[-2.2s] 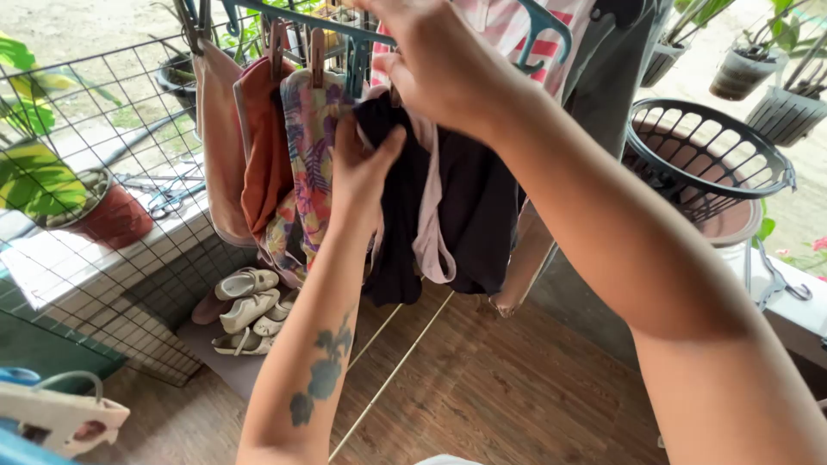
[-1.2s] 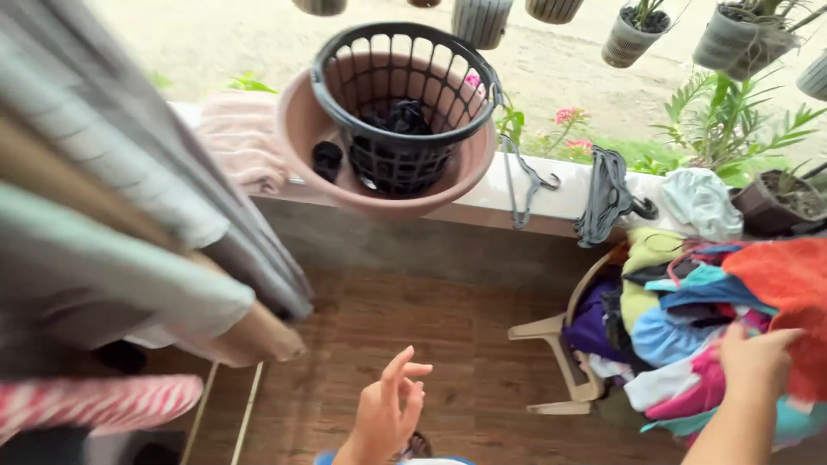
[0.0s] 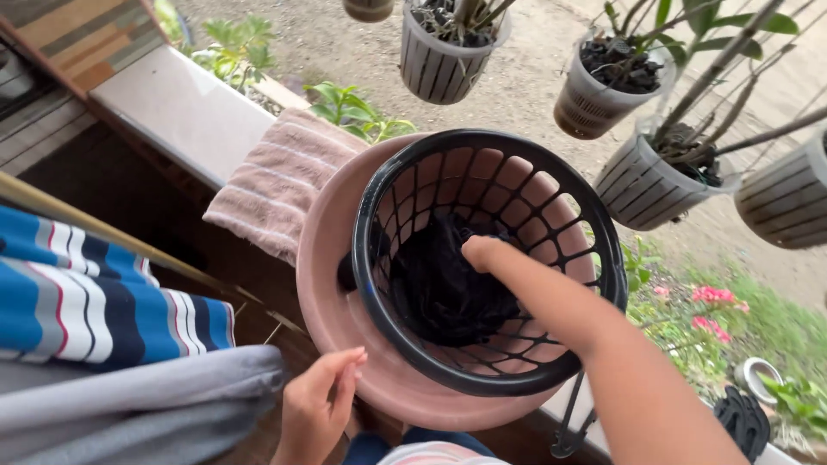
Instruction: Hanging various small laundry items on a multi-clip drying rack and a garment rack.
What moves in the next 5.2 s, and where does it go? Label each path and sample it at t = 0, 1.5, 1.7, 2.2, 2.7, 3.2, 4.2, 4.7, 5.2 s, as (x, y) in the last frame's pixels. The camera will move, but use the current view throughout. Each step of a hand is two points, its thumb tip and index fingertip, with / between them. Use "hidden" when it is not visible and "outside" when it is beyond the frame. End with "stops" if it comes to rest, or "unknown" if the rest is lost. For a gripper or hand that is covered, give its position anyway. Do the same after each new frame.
red underwear with black waistband: hidden (480, 221) (415, 274) outside outside outside outside outside outside
black underwear: hidden (397, 367) (328, 464) outside outside outside outside outside outside
left hand: (349, 362)/(354, 348) (438, 348)/(406, 306) (367, 388)/(333, 364) outside outside outside unknown
right hand: (483, 263)/(474, 260) (549, 135)/(508, 93) (483, 111)/(460, 89) outside outside outside outside outside outside

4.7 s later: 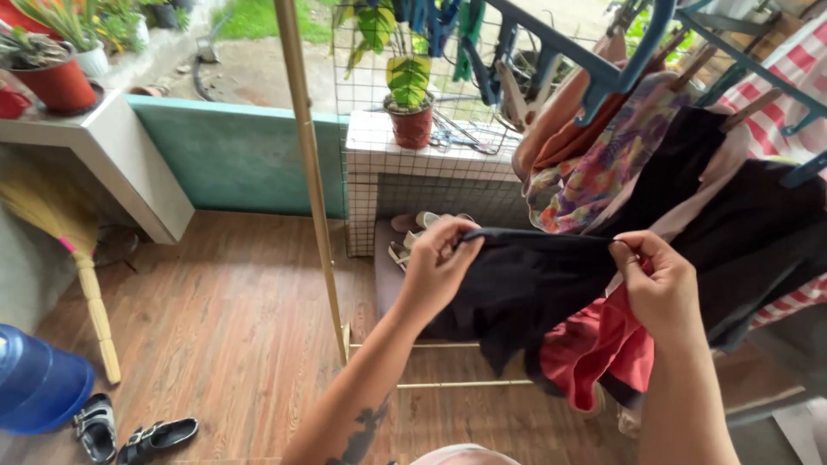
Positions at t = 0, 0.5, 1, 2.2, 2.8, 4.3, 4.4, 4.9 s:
red underwear with black waistband: (597, 349) (584, 337) (541, 363) (563, 171) (584, 185) (577, 180) (577, 180) (572, 214)
black underwear: (517, 291) (486, 301) (479, 345) (446, 196) (522, 231) (523, 238) (522, 237) (514, 250)
teal multi-clip hanger: (762, 71) (762, 71) (762, 71) (670, 48) (644, 44) (639, 38) (638, 40) (653, 47)
left hand: (480, 242)/(483, 239) (505, 233)/(509, 235) (543, 284)/(538, 269) (597, 115)/(581, 110) (612, 121)/(605, 116) (598, 89)/(607, 94) (597, 89)/(605, 91) (604, 148)/(612, 129)
right hand: (615, 245)/(612, 245) (613, 278)/(603, 256) (558, 311)/(553, 268) (635, 66)/(647, 47) (624, 74)/(640, 41) (633, 60)/(647, 46) (633, 66)/(645, 60) (645, 71)/(651, 42)

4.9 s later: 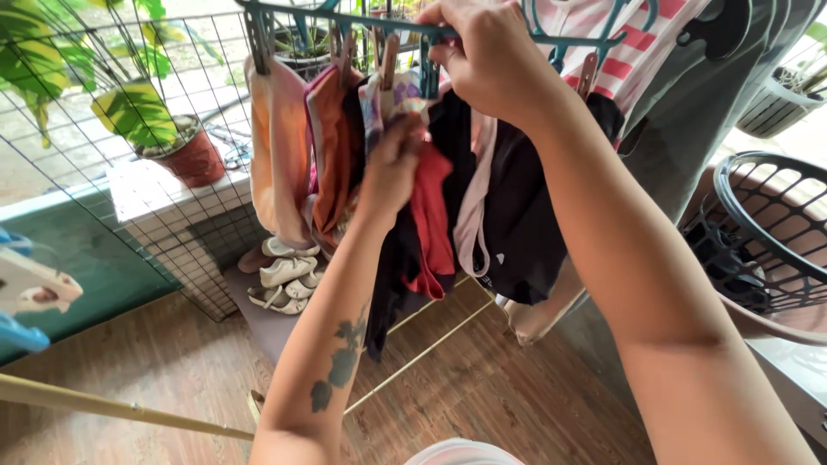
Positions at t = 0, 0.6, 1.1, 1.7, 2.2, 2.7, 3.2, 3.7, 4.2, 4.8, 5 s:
red underwear with black waistband: (429, 213) (437, 192) (439, 189) (423, 200) (424, 199) (415, 203) (431, 192) (448, 194) (481, 106) stops
black underwear: (392, 278) (405, 257) (415, 233) (395, 250) (400, 257) (390, 254) (402, 263) (414, 244) (357, 309) (376, 374) (431, 321)
teal multi-clip hanger: (433, 28) (432, 26) (434, 35) (456, 37) (452, 34) (462, 28) (456, 21) (446, 29) (481, 29) outside (637, 39)
left hand: (428, 134)/(426, 110) (406, 72)/(413, 77) (409, 49)/(406, 57) (416, 61)/(422, 69) (420, 60)/(426, 75) (418, 65)/(419, 99) (431, 113)/(426, 100) (444, 105)/(417, 75) (371, 234)/(354, 213) (367, 310)/(376, 275) (390, 250)/(402, 224)
right hand: (434, 47)/(425, 12) (414, 49)/(431, 41) (426, 49)/(441, 64) (454, 65)/(460, 53) (458, 77)/(457, 66) (449, 45)/(469, 29) (442, 46)/(473, 31) (429, 55)/(442, 22) outside outside (579, 13)/(570, 21)

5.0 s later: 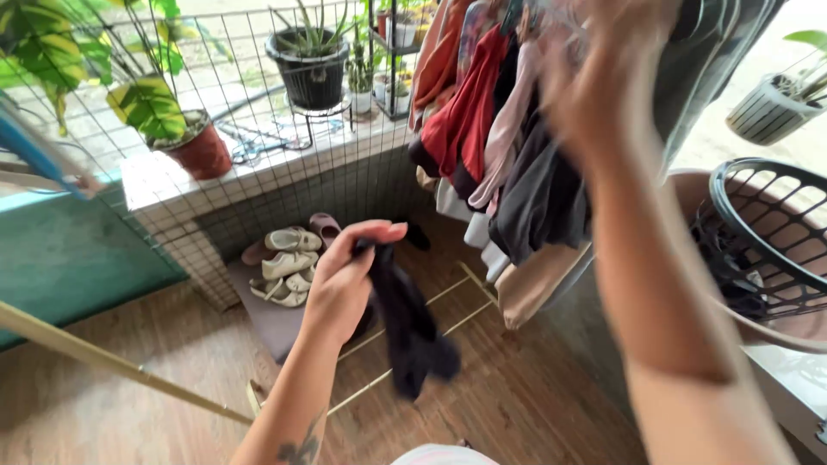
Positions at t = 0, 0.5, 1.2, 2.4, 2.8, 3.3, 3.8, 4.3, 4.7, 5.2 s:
black underwear: (407, 323) (369, 319) (370, 305) (383, 268) (363, 309) (419, 269) (426, 273) (402, 283) (396, 268) (359, 294)
dark blue multi-clip hanger: (36, 158) outside outside (422, 55) stops
left hand: (372, 256)/(385, 232) (352, 270)/(362, 261) (356, 254)/(369, 246) (392, 209)/(384, 199) (317, 263)/(335, 279) (368, 275)/(381, 264) (395, 274)/(397, 297) (364, 229)/(350, 229) (348, 229)/(343, 228) (354, 196)/(357, 201)
right hand: (544, 51)/(538, 57) (65, 71)/outside outside (441, 197)/(429, 189) (405, 236)/(395, 211) (427, 235)/(431, 191) (438, 244)/(440, 210) (450, 245)/(451, 214) (453, 237)/(451, 221) (342, 64)/(350, 46)

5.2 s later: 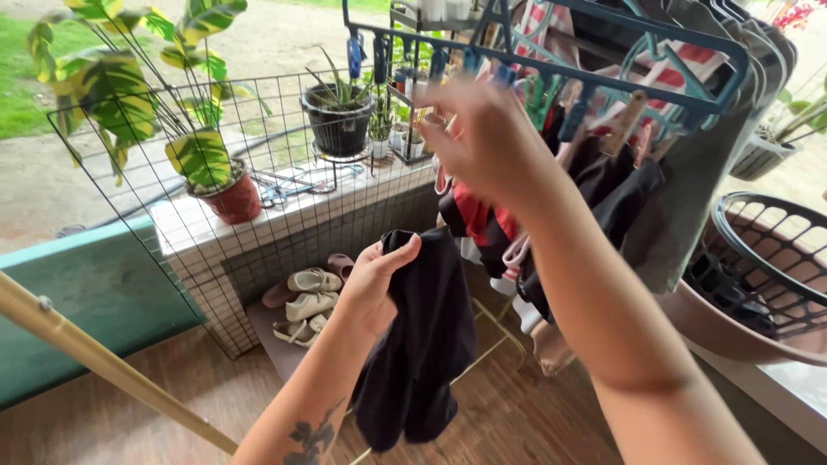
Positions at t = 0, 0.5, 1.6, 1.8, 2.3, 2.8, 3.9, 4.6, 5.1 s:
black underwear: (420, 336) (401, 226) (402, 215) (396, 224) (406, 267) hidden hidden hidden hidden
dark blue multi-clip hanger: (543, 62) (575, 67) (536, 56) (526, 63) (475, 72) hidden hidden hidden hidden
left hand: (415, 241)/(416, 245) (370, 148)/(376, 150) (378, 145)/(376, 142) (375, 148)/(374, 137) (380, 179)/(385, 173) outside/(605, 451) outside outside outside
right hand: (420, 126)/(424, 111) (351, 83)/(389, 71) (374, 143)/(393, 101) (371, 152)/(387, 108) (377, 164)/(388, 119) outside/(567, 463) outside unknown

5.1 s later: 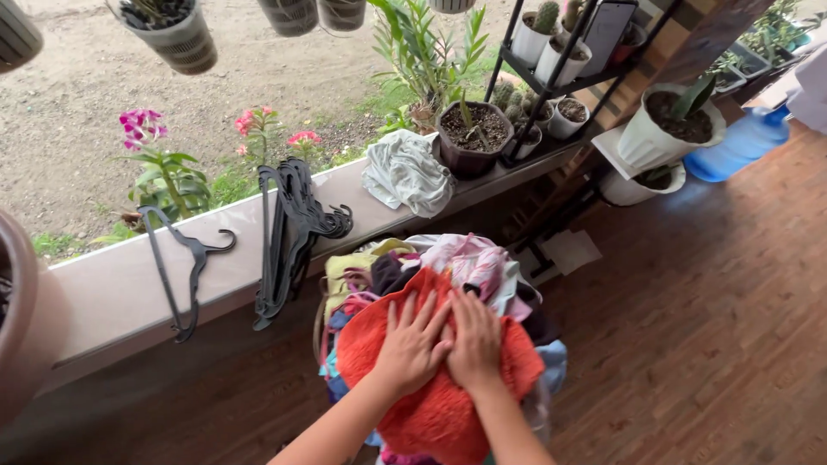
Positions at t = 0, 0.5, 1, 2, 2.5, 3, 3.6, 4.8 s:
left hand: (452, 340)/(446, 296) (455, 337)/(449, 290) (216, 396)/(193, 343) outside outside outside outside unknown
right hand: (447, 320)/(455, 289) (451, 319)/(461, 285) (450, 332)/(469, 298) (9, 373)/(19, 368) outside outside outside outside

